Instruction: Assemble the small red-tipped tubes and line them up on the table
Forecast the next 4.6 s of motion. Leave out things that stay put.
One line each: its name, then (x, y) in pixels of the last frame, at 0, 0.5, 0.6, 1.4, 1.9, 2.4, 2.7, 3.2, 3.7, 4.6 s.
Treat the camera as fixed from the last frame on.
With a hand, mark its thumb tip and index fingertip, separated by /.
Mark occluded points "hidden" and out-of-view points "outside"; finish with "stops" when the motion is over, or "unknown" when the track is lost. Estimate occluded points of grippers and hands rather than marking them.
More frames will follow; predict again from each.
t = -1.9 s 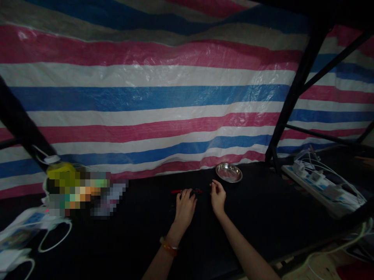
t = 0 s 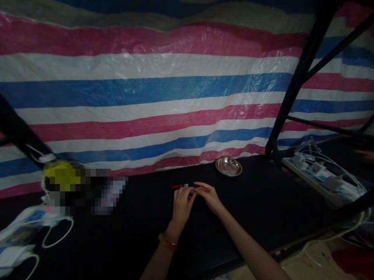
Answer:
black pen-like tube with white label: hidden (183, 189) (183, 189) (184, 189) (184, 191) (183, 191) (182, 190) (184, 187) (192, 185) (186, 186)
left hand: (194, 192)/(196, 191) (180, 191)/(177, 189) (179, 191)/(176, 190) (178, 194)/(179, 190) (177, 195)/(179, 188) (176, 194)/(176, 188) (175, 194)/(175, 188) (177, 191)/(177, 184) (186, 189)/(188, 185) (185, 189)/(186, 184)
right hand: (196, 190)/(194, 183) (207, 181)/(209, 178) (205, 181)/(207, 179) (198, 186)/(198, 184) (196, 187)/(196, 184) (193, 190)/(192, 187) (193, 190)/(193, 187) (197, 186)/(197, 183) (204, 186)/(203, 180) (193, 187)/(190, 177)

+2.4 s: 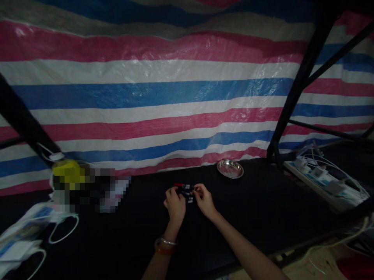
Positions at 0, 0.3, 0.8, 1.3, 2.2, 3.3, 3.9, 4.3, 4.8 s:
black pen-like tube with white label: (185, 191) (184, 191) (186, 187) (194, 186) (188, 186) (184, 187) (182, 195) (185, 196) hidden
left hand: (178, 195)/(178, 188) (177, 195)/(177, 189) (179, 191)/(179, 184) (188, 190)/(190, 185) (187, 189)/(188, 185) (174, 184)/(174, 183) (167, 190)/(169, 188) (172, 189)/(173, 187) (190, 194)/(192, 187)
right hand: (194, 191)/(194, 188) (195, 191)/(194, 188) (199, 187)/(199, 184) (206, 187)/(205, 181) (195, 188)/(193, 178) (195, 187)/(194, 185) (190, 194)/(188, 193) (201, 183)/(199, 182) (196, 192)/(196, 189)

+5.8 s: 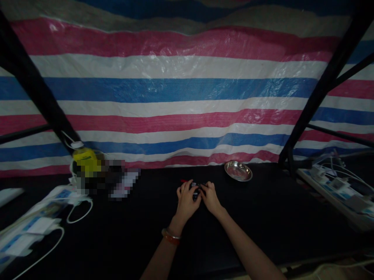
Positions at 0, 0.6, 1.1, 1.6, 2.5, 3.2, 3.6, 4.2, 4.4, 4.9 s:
black pen-like tube with white label: (199, 187) (199, 188) (197, 187) (195, 185) (196, 185) (196, 185) (196, 185) (194, 185) (194, 185) (192, 187)
left hand: (198, 196)/(199, 188) (196, 192)/(198, 187) (192, 191)/(196, 185) (193, 191)/(197, 182) (197, 188)/(199, 187) (198, 188)/(200, 187) (197, 188)/(199, 187) (195, 188)/(197, 187) (196, 189)/(196, 185) (185, 186)/(181, 180)
right hand: (200, 189)/(197, 185) (199, 188)/(196, 187) (197, 187)/(195, 185) (198, 186)/(194, 183) (203, 184)/(199, 180) (202, 182)/(202, 183) (201, 182)/(204, 184) (197, 184)/(199, 185) (198, 184)/(200, 184) (202, 184)/(203, 183)

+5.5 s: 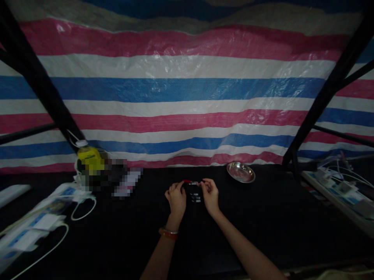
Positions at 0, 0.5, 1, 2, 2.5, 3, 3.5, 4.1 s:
left hand: (181, 189)/(184, 181) (188, 188)/(192, 182) (187, 187)/(190, 181) (196, 187)/(196, 187) (189, 182)/(190, 183) (181, 182)/(181, 180) (178, 184)/(180, 183) (178, 186)/(180, 185)
right hand: (202, 182)/(203, 181) (204, 183)/(204, 181) (205, 184)/(205, 182) (207, 181)/(207, 179) (208, 180)/(208, 179) (200, 184)/(200, 182) (199, 187)/(198, 184) (200, 188)/(198, 186)

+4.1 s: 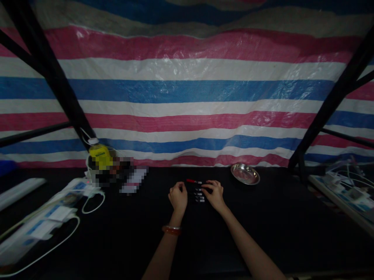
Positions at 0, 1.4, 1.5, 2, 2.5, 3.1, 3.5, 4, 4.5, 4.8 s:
left hand: (183, 186)/(184, 184) (189, 185)/(191, 183) (189, 185)/(191, 183) (193, 184)/(192, 176) (199, 188)/(203, 187) (195, 185)/(199, 188) (197, 186)/(200, 188) (198, 187)/(202, 188) (190, 185)/(189, 180) (194, 186)/(192, 179)
right hand: (204, 188)/(202, 186) (210, 187)/(211, 189) (210, 187)/(210, 189) (208, 183)/(208, 185) (203, 189)/(201, 188) (202, 191)/(200, 187) (203, 191)/(200, 186) (202, 192)/(200, 183) (207, 185)/(204, 182) (212, 181)/(212, 180)

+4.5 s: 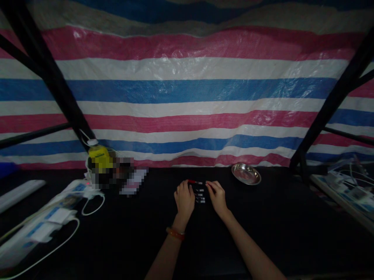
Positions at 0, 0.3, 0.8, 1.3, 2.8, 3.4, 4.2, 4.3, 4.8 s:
red pen-like tube: (195, 182) (195, 182) (192, 183) (188, 185) (205, 186) (204, 189) (199, 186) (198, 187) (195, 186)
left hand: (190, 186)/(190, 180) (194, 187)/(193, 180) (189, 185)/(190, 182) (184, 187)/(184, 185) (202, 188)/(203, 186) (204, 192)/(207, 188) (195, 184)/(195, 187) (193, 183)/(194, 187) (184, 180)/(184, 180)
right hand: (207, 185)/(205, 182) (213, 181)/(213, 181) (218, 180)/(219, 186) unknown

